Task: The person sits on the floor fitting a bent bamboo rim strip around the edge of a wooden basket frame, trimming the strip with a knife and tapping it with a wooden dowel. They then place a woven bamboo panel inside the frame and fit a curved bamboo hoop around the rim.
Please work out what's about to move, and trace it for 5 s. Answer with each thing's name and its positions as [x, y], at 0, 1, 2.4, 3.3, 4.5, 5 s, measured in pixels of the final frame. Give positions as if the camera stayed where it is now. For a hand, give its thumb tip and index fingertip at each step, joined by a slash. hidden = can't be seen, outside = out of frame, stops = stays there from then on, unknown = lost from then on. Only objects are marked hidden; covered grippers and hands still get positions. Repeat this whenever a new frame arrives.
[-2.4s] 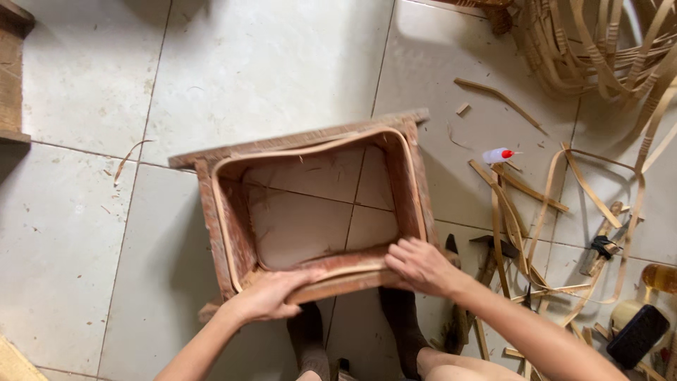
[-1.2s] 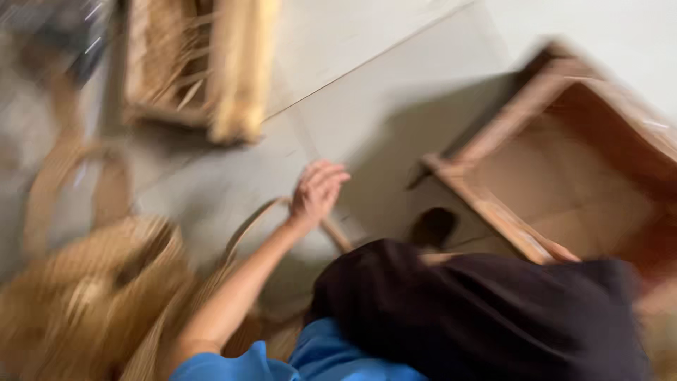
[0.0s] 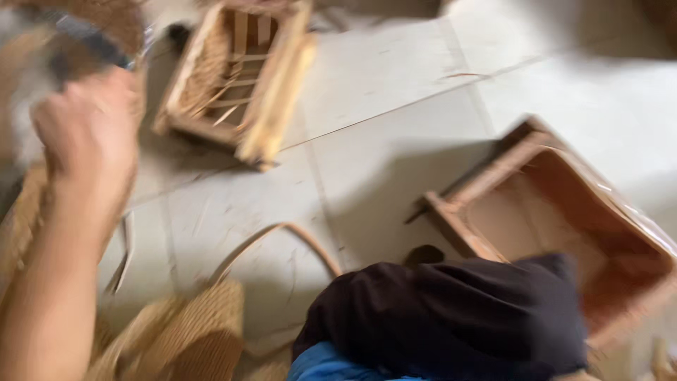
woven bamboo panel loop: [23, 228] [569, 228] [574, 229] [557, 252] [502, 239] [521, 247]
left hand: [121, 95]/[121, 106] [513, 245]/[526, 251] [573, 204]/[594, 175] [498, 177]/[504, 153] [495, 233]/[523, 205] [507, 230]/[519, 229]
right hand: [513, 307]/[530, 276] [632, 238]/[619, 224] [618, 245]/[606, 241] [579, 265]/[572, 245] [514, 244]/[515, 245] [625, 311]/[658, 306]

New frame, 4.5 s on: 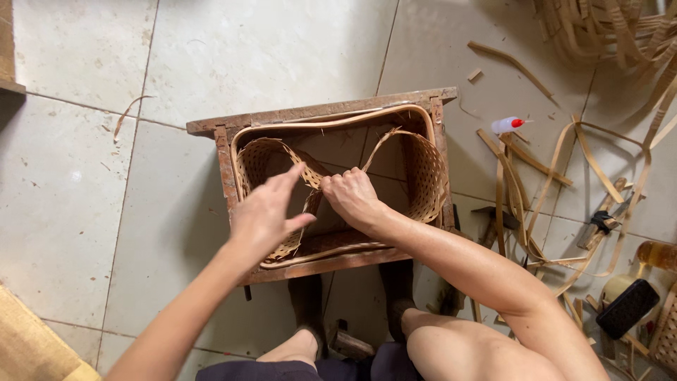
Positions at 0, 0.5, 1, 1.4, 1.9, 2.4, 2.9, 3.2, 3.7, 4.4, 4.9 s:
woven bamboo panel loop: [328, 190] [339, 189] [332, 191] [329, 202] [334, 204] [332, 200] [336, 196] [337, 196] [333, 204] [325, 195] [324, 200]
left hand: [308, 219]/[296, 172] [315, 196]/[319, 185] [327, 194]/[327, 189] [307, 150]/[306, 102] [285, 141]/[290, 104] [299, 201]/[294, 177] [363, 264]/[350, 214] [358, 248]/[343, 211] [241, 150]/[227, 94] [345, 237]/[350, 227] [348, 239]/[348, 230]
right hand: [335, 189]/[337, 189] [425, 179]/[436, 150] [420, 200]/[416, 170] [408, 200]/[423, 172] [369, 169]/[369, 156] [359, 160]/[356, 146] [335, 216]/[330, 212] [333, 216]/[328, 214] [374, 185]/[367, 176] [408, 121]/[415, 76] [377, 178]/[380, 171]

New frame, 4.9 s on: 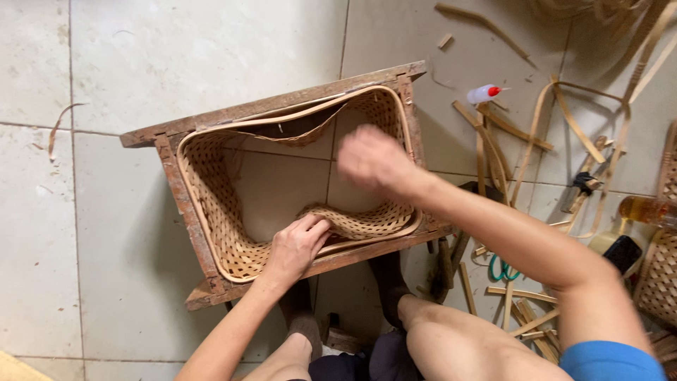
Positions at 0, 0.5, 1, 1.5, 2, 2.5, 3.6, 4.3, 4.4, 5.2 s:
rectangular bamboo hoop: [571, 159] [571, 159] [571, 159] [571, 159] [571, 159] [571, 159] [571, 159] [519, 75] [533, 29] [324, 179]
left hand: [328, 234]/[327, 225] [305, 283]/[290, 222] [277, 298]/[272, 238] [332, 277]/[328, 233] [329, 189]/[302, 137] [307, 131]/[282, 104] [288, 127]/[285, 90] [409, 229]/[425, 187] [432, 251]/[455, 229] [361, 226]/[363, 220]
right hand: [351, 167]/[353, 159] [380, 248]/[391, 215] [355, 237]/[339, 216] [302, 229]/[296, 227] [283, 191]/[276, 185] [267, 123]/[268, 118] [515, 130]/[540, 121] [445, 221]/[454, 223] [390, 235]/[397, 227] [352, 115]/[348, 106]

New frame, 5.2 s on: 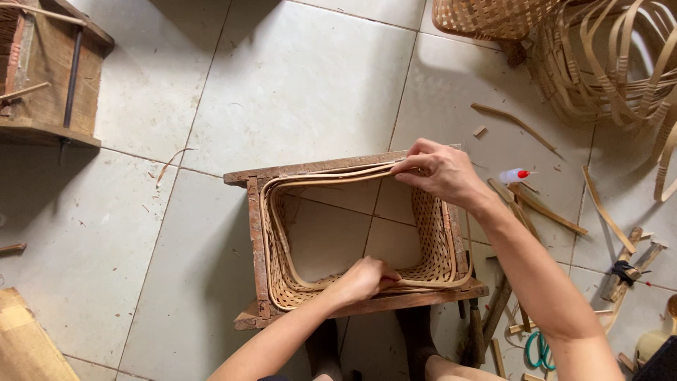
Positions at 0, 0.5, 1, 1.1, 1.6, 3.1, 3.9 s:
rectangular bamboo hoop: [368, 231] [364, 230] [351, 221] [351, 222] [350, 223] [347, 227] [344, 233]
left hand: [394, 282]/[397, 276] [381, 284]/[388, 278] [371, 274]/[371, 270] [371, 275]/[372, 269] [334, 202]/[332, 189] [333, 194]/[327, 209] [300, 278]/[296, 278]
right hand: [400, 179]/[397, 173] [382, 174]/[386, 167] [420, 176]/[422, 172] [426, 174]/[418, 168] [445, 229]/[434, 199] [414, 239]/[404, 212] [363, 255]/[350, 256]

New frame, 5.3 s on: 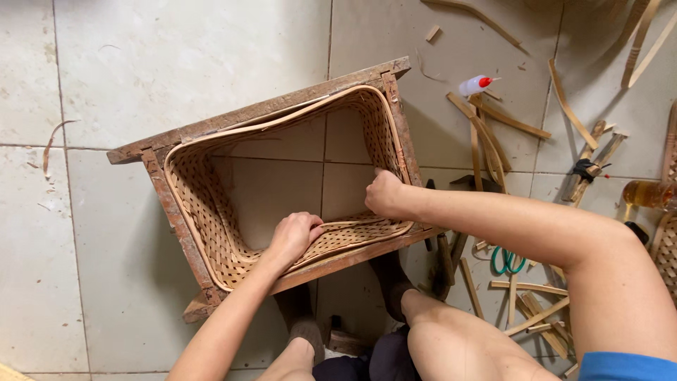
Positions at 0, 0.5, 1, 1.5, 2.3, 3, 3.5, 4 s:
left hand: [321, 228]/[319, 223] [321, 221]/[313, 218] [308, 241]/[323, 239] [318, 263]/[318, 248] [318, 266]/[319, 251] [281, 149]/[276, 132] [274, 128]/[274, 124] [272, 132]/[270, 127]
right hand: [376, 207]/[383, 204] [386, 206]/[393, 198] [348, 220]/[356, 214] [341, 258]/[330, 246] [347, 259]/[330, 247] [304, 140]/[292, 130] [284, 116]/[289, 109] [284, 117]/[284, 108]

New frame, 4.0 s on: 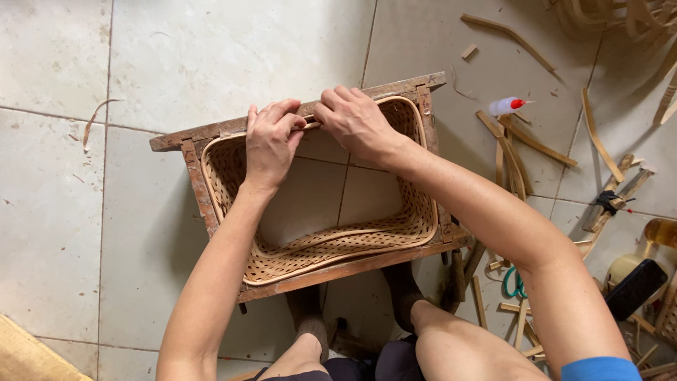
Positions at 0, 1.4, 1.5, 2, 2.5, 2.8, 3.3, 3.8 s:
large rounded bamboo hoop: [666, 101] [666, 101] [666, 101] outside [483, 135] [375, 147] [360, 173] [373, 173]
left hand: [302, 131]/[301, 126] [261, 132]/[265, 121] [258, 135]/[264, 123] [285, 141]/[283, 113] [296, 184]/[300, 142] [197, 185]/[181, 153] [284, 267]/[280, 256] [289, 267]/[287, 256]
right hand: [317, 118]/[318, 109] [600, 93]/[643, 73] [613, 96]/outside [612, 65]/[610, 61] [366, 249]/[355, 211] [402, 247]/[363, 233] [378, 264]/[344, 248] [386, 271]/[346, 251]

